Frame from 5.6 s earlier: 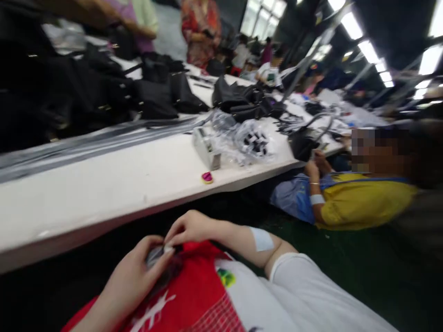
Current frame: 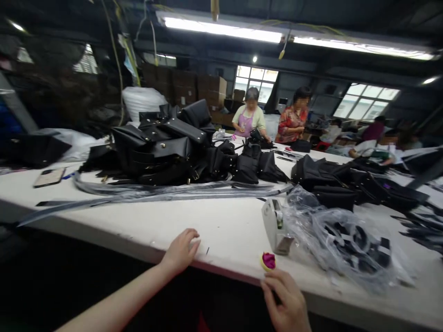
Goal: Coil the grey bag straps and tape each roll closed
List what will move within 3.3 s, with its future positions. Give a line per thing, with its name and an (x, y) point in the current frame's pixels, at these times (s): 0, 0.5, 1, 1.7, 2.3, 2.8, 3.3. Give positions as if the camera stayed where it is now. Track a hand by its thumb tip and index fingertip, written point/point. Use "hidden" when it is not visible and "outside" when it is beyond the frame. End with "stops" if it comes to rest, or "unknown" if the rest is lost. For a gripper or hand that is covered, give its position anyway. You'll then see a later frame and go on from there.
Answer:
long grey bag strap: hidden (166, 216) (174, 325) (166, 303) (154, 295) (162, 305) (169, 313)
left hand: (198, 239)/(200, 238) (188, 210)/(187, 210) outside/(170, 316) (170, 270)/(177, 285) (129, 253)/(148, 257) unknown
right hand: (270, 287)/(266, 285) (243, 298)/(243, 309) (246, 223)/(242, 225) (171, 303)/(167, 317) (170, 310)/(171, 322) (190, 309)/(193, 311) (197, 322)/(201, 313)

